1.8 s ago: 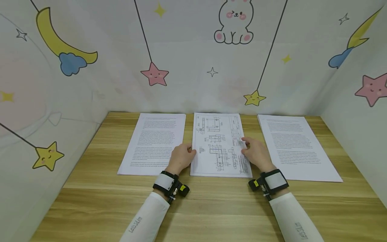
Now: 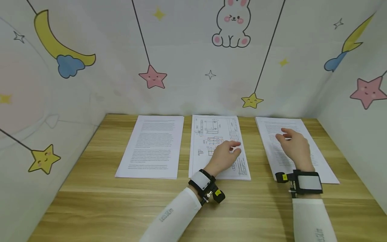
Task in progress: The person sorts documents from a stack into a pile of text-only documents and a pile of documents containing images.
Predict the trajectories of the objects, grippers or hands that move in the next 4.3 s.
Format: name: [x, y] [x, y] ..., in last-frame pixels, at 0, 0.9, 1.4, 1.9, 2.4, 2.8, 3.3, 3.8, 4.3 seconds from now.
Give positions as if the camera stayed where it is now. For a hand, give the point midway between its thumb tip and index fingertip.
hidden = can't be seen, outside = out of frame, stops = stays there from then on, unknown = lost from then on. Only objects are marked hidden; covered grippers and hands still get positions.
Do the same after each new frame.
left hand: [236, 145] [257, 157] [264, 159] [268, 159] [264, 153] [263, 152] [260, 151] [262, 154] [253, 153]
right hand: [274, 131] [294, 139] [306, 146] [305, 150] [301, 152] [300, 152] [300, 151] [296, 147] [292, 144]

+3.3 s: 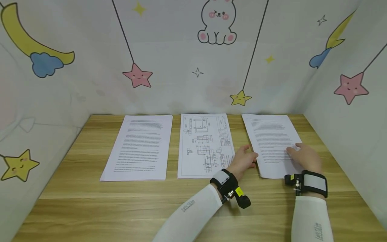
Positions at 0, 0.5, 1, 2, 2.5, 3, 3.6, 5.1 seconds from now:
full-page text sheet: [273, 145] [270, 144] [268, 143] [227, 118] [211, 113] [190, 115] [160, 121] [132, 143]
left hand: [249, 149] [251, 151] [242, 151] [203, 136] [188, 135] [167, 135] [142, 139] [113, 154]
right hand: [287, 147] [284, 143] [280, 141] [263, 116] [232, 123] [210, 126] [186, 131] [157, 151]

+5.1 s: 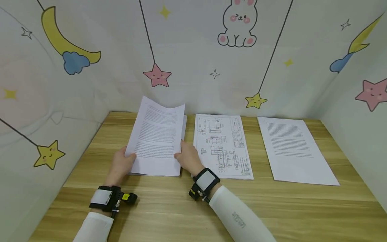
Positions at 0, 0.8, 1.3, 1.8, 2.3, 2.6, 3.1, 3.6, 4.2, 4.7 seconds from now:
left hand: [130, 150] [130, 151] [130, 152] [138, 145] [156, 133] [168, 130] [194, 133] [214, 141] [235, 149] [255, 158]
right hand: [173, 149] [175, 156] [176, 159] [179, 150] [196, 138] [211, 134] [235, 131] [254, 134] [271, 137] [286, 140]

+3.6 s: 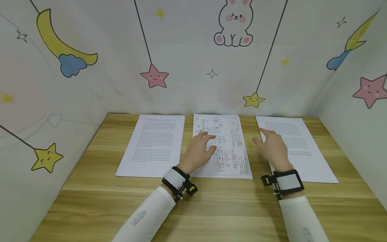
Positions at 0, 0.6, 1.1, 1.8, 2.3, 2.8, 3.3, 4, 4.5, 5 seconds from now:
partly filled text sheet: [292, 146] [292, 146] [292, 146] [292, 146] [290, 143] [287, 143] [286, 143] [284, 142] [285, 142] [281, 137]
left hand: [212, 141] [233, 148] [254, 157] [270, 162] [269, 157] [266, 153] [262, 151] [257, 150] [256, 154] [246, 149]
right hand: [252, 133] [269, 136] [285, 139] [301, 145] [301, 148] [298, 150] [299, 148] [298, 145] [295, 144] [294, 138]

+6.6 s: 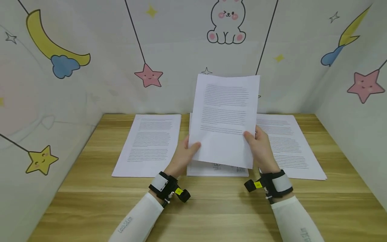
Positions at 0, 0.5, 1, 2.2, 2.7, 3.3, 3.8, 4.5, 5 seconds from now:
partly filled text sheet: [225, 120] [199, 124] [182, 126] [155, 138] [148, 142] stops
left hand: [197, 138] [176, 141] [158, 141] [128, 147] [122, 149] [122, 153] [123, 153] [142, 137] [163, 133]
right hand: [240, 127] [218, 130] [201, 131] [174, 139] [170, 141] [170, 151] [171, 149] [185, 138] [208, 133]

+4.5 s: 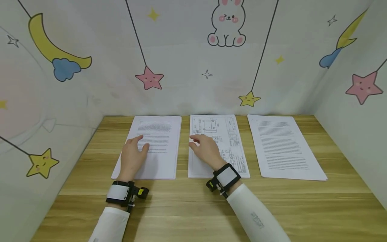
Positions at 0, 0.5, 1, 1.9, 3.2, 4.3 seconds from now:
left hand: [142, 140] [164, 135] [192, 134] [226, 146] [259, 152] [255, 149]
right hand: [186, 139] [209, 135] [232, 131] [264, 131] [291, 147] [293, 147]

